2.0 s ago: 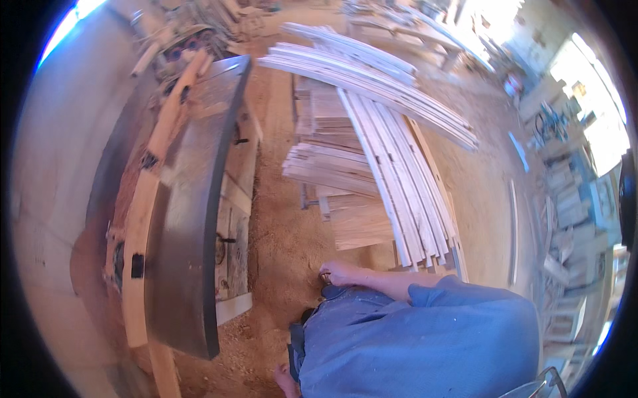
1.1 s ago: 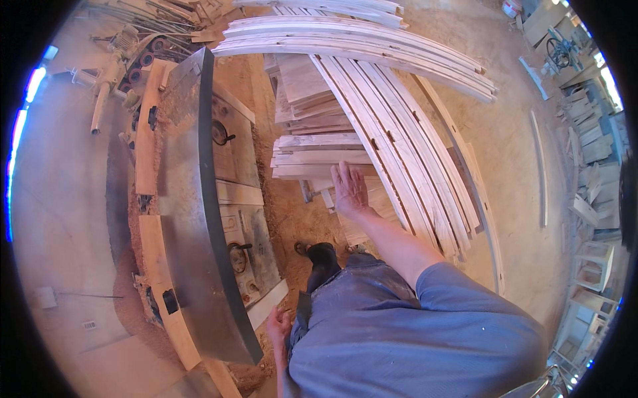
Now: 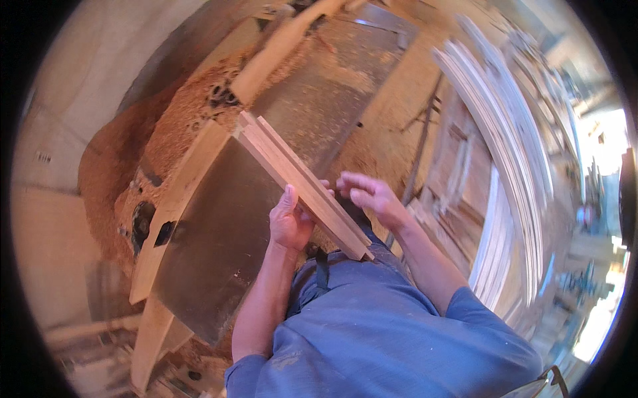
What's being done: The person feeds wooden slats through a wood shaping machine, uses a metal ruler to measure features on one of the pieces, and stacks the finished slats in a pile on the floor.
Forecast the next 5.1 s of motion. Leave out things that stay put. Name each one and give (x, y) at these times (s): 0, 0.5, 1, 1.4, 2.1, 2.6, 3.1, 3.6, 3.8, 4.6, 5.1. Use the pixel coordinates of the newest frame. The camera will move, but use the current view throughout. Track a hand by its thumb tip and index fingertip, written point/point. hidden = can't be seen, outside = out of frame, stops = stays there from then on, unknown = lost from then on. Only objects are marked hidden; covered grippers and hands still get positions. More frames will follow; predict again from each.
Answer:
short grooved wooden slat: (302, 184) (256, 177) (199, 219) (236, 197) (227, 185) (212, 187) (204, 196) (201, 204) (196, 209) (180, 242) (170, 262)
left hand: (289, 186)/(314, 178) (237, 188)/(242, 175) (222, 217)/(212, 217) (252, 202)/(240, 188) (244, 185)/(240, 207) (215, 188)/(215, 209) (201, 203)/(202, 208) (198, 211)/(198, 214) (196, 215)/(196, 218) (180, 244)/(180, 246) (171, 263)/(172, 264)
right hand: (349, 198)/(343, 177) (341, 163)/(314, 187) (301, 170)/(296, 178) (279, 166)/(261, 160) (260, 138)/(243, 142) (250, 149)/(235, 161) (237, 167)/(223, 176) (231, 176)/(220, 185) (227, 181)/(217, 190) (207, 215)/(196, 224) (191, 240)/(184, 246)

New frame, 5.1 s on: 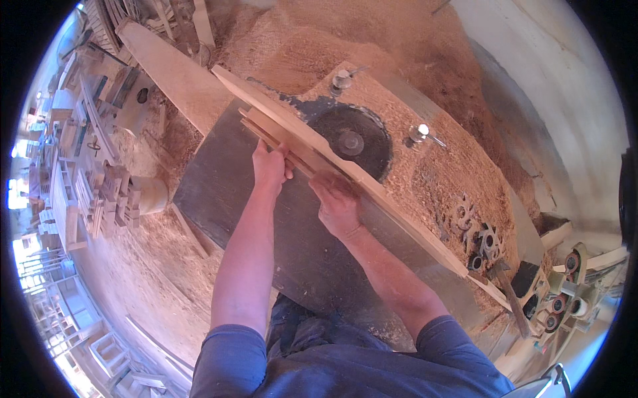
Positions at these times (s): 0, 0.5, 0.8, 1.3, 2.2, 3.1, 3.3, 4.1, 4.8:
short grooved wooden slat: (287, 147) (245, 114) (230, 117) (167, 181) (98, 228) (93, 211) hidden hidden hidden
left hand: (285, 145)/(282, 142) (251, 113)/(232, 112) (253, 127)/(221, 115) (161, 190)/(176, 177) (96, 227)/(98, 223) (95, 214)/(95, 212) (91, 199)/(89, 197) (217, 252)/(231, 261) (259, 250)/(279, 267)
right hand: (323, 194)/(314, 183) (272, 154)/(260, 140) (246, 176)/(234, 160) (242, 252)/(230, 239) (250, 290)/(253, 285) (213, 276)/(219, 276) (190, 284)/(198, 284) (207, 300)/(211, 295) (297, 290)/(297, 293)

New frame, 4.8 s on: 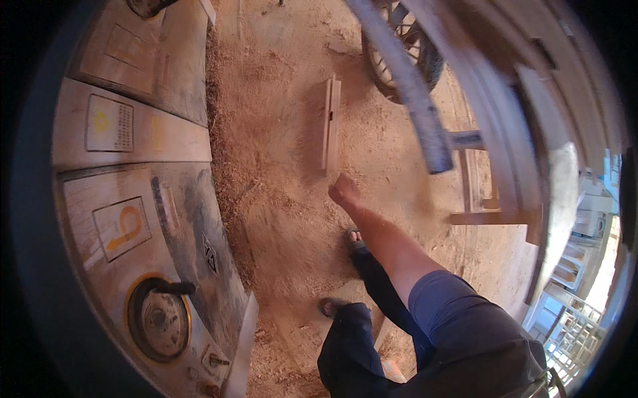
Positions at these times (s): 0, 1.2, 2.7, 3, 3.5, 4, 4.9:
short grooved wooden slat: (330, 125) (227, 397) (46, 291) hidden hidden hidden (85, 375)
right hand: (334, 186)/(340, 180) outside/(218, 383) unknown

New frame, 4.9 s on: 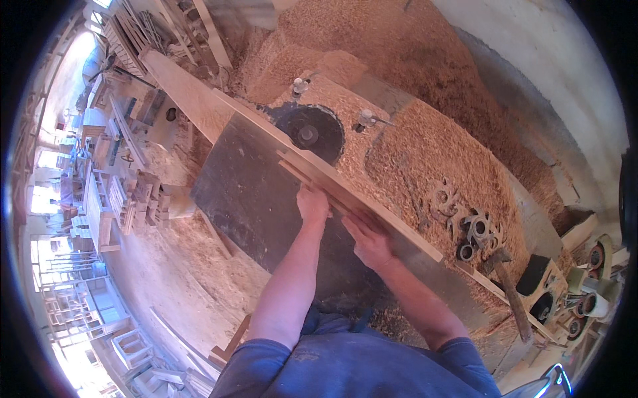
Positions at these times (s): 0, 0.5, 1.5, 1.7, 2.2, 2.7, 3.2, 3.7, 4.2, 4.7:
short grooved wooden slat: (329, 189) (309, 174) (274, 146) (268, 140) (241, 126) (221, 182) (202, 273) (171, 252) (145, 207) (132, 182)
left hand: (316, 181)/(319, 185) (298, 165)/(303, 169) (268, 140)/(274, 144) (264, 136)/(269, 142) (243, 125)/(245, 126) (240, 226)/(235, 220) (212, 269)/(216, 259) (182, 256)/(181, 250) (185, 286)/(189, 287) (180, 288)/(184, 290)
right hand: (359, 233)/(348, 219) (340, 216)/(327, 202) (305, 185)/(291, 173) (298, 179)/(286, 167) (273, 156)/(258, 143) (261, 208)/(246, 189) (225, 291)/(223, 270) (194, 271)/(193, 253) (158, 218)/(157, 209) (138, 193)/(140, 179)

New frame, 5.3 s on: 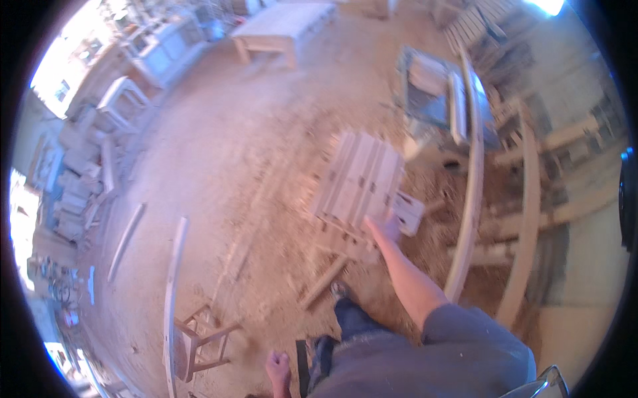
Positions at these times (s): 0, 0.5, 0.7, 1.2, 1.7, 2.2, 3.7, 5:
left hand: (285, 358)/(281, 353) (298, 370)/(296, 369) (296, 380)/(291, 376) outside outside outside outside outside
right hand: (365, 220)/(389, 207) (358, 231)/(370, 211) (337, 270)/(336, 253) (287, 386)/(278, 383) outside outside outside outside

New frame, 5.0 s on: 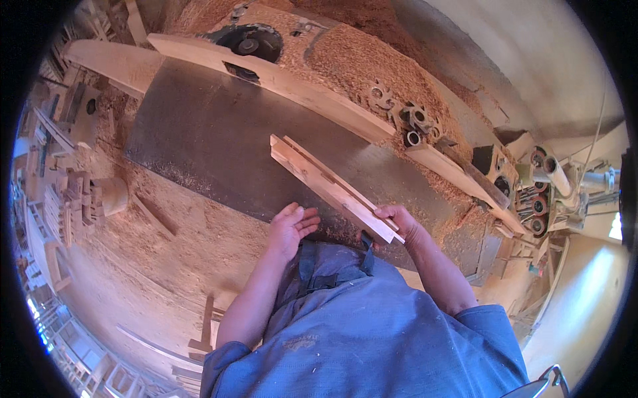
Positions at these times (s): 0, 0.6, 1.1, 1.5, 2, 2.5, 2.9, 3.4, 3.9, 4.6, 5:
short grooved wooden slat: (336, 189) (273, 179) (263, 191) (189, 203) (278, 198) (324, 199) (333, 187) (331, 174) (329, 159) (318, 134) (304, 113)
left hand: (299, 209)/(298, 201) (205, 189)/(206, 186) (211, 204)/(214, 199) (159, 215)/(156, 213) (216, 191)/(197, 207) (308, 192)/(305, 179) (383, 240)/(370, 217) (346, 226)/(330, 216) (330, 216)/(317, 209) (301, 130)/(289, 127) (282, 114)/(278, 109)
right hand: (376, 209)/(357, 219) (318, 209)/(307, 189) (326, 185)/(295, 172) (239, 193)/(209, 178) (346, 210)/(327, 186) (373, 206)/(346, 211) (374, 186)/(351, 203) (374, 174)/(350, 186) (363, 172)/(352, 159) (357, 175)/(344, 160) (339, 155)/(327, 144)

